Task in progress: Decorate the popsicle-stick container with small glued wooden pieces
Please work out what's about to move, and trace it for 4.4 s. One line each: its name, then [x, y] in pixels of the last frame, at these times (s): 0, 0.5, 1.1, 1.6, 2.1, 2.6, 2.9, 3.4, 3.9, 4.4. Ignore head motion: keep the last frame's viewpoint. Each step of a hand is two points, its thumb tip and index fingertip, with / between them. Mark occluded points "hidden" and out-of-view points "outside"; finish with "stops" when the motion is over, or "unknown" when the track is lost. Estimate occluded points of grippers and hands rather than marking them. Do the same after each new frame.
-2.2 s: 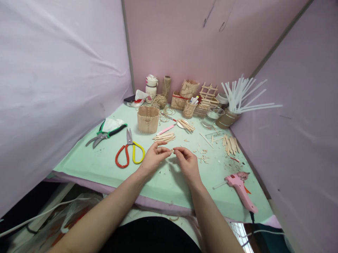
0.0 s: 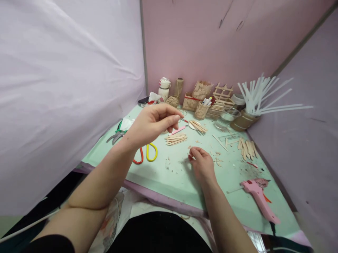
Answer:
popsicle-stick container: [161, 119] [161, 119] [161, 119] [162, 120] [162, 121] [159, 120] [157, 127] [157, 132] [157, 133] [160, 134]
small wooden piece: [189, 153] hidden hidden hidden hidden hidden hidden [166, 129] [165, 130] [171, 130]
left hand: [179, 118]/[180, 118] [150, 51]/[153, 54] [145, 96]/[150, 87] [161, 125]/[163, 121] [161, 125]/[164, 121] [156, 119]/[162, 116] [152, 127]/[160, 124] [152, 133]/[160, 129] [153, 133]/[160, 128] [159, 131]/[166, 127]
right hand: [191, 147]/[191, 150] [180, 144]/[179, 149] [194, 134]/[193, 137] [183, 129]/[182, 133] [182, 131]/[181, 134] [183, 130]/[182, 133] [177, 129]/[177, 133] [168, 128]/[168, 132] [166, 129]/[167, 132] [173, 130]/[173, 134]

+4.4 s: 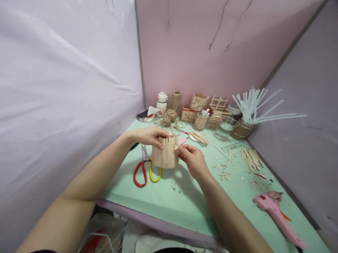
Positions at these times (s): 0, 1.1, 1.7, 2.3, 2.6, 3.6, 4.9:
small wooden piece: [176, 148] [170, 146] [170, 146] [170, 145] [170, 145] [170, 145] [189, 178]
left hand: [165, 150]/[171, 144] [166, 143]/[167, 142] [167, 140]/[165, 142] [167, 139]/[166, 141] [167, 139]/[166, 141] [167, 140]/[167, 141] [170, 143]/[171, 143]
right hand: [178, 147]/[178, 151] [172, 145]/[172, 149] [172, 145]/[172, 148] [172, 144]/[172, 147] [172, 144]/[172, 147] [173, 145]/[173, 148] [196, 178]/[194, 183]

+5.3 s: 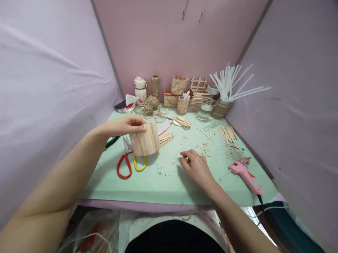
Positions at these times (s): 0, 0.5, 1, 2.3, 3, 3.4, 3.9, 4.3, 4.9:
popsicle-stick container: [145, 140] [143, 140] [140, 139] [137, 142] [136, 142] [136, 142] [137, 141] [140, 140] [140, 141]
pink hot glue gun: [245, 176] [242, 172] [212, 151] [152, 152] [151, 152] [151, 152] [194, 153] [227, 174] [221, 180]
left hand: [146, 130]/[148, 130] [144, 129]/[146, 129] [142, 129]/[146, 129] [138, 130]/[143, 130] [138, 130]/[143, 130] [138, 130]/[143, 130] [138, 130]/[143, 129] [141, 129]/[146, 128] [140, 130]/[146, 129]
right hand: [184, 157]/[181, 157] [237, 174]/[249, 182] [214, 156]/[205, 156] [161, 155]/[161, 152] [160, 154]/[161, 152] [161, 154]/[162, 155] [198, 160]/[202, 157] [227, 175]/[236, 174] [175, 161]/[173, 161]

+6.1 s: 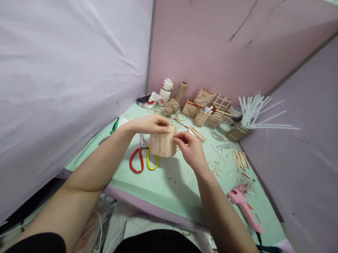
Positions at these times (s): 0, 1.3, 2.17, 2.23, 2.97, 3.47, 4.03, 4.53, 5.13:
right hand: [176, 138]/[173, 139] [175, 137]/[177, 136] [176, 137]/[178, 136] [175, 137]/[178, 137] [174, 138]/[178, 136] [174, 137]/[178, 136] [176, 137]/[180, 137] [175, 137]/[179, 136] [183, 139]/[187, 138]

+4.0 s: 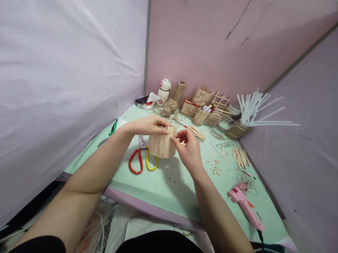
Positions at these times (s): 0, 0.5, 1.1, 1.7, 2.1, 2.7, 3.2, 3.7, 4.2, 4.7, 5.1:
popsicle-stick container: [162, 143] [162, 143] [164, 142] [183, 148] stops
small wooden piece: hidden hidden hidden hidden hidden hidden [214, 162] [227, 180] [220, 192] [213, 182] [210, 179]
left hand: [169, 133]/[172, 134] [170, 133]/[172, 134] [171, 133]/[171, 134] [188, 151]/[186, 154] [192, 159]/[193, 160] [228, 209]/[225, 212] [213, 188]/[215, 190] [217, 182]/[217, 185] [221, 192]/[217, 190] [216, 183]/[212, 180] [213, 181]/[209, 178]
right hand: [174, 137]/[178, 137] [173, 138]/[177, 136] [181, 139]/[185, 137] [259, 172]/[259, 172] [248, 166]/[246, 170] [237, 167]/[234, 169] [219, 162]/[215, 164] [232, 178]/[228, 181] [228, 197]/[218, 193] [237, 170]/[232, 170] [222, 166]/[220, 170]

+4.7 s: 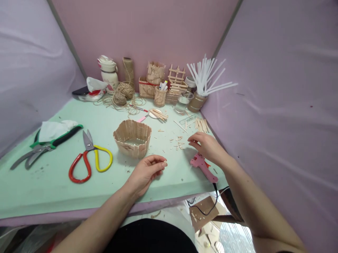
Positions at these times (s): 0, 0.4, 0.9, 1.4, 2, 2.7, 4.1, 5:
small wooden piece: hidden hidden hidden [177, 145] [172, 158] [166, 161] [179, 146] hidden
right hand: [191, 142]/[188, 144] [181, 142]/[180, 146] [180, 143]/[179, 147] [178, 145]/[180, 149] [175, 156]/[174, 159] [167, 159]/[167, 163] [182, 145]/[180, 147] [178, 148]/[176, 151]

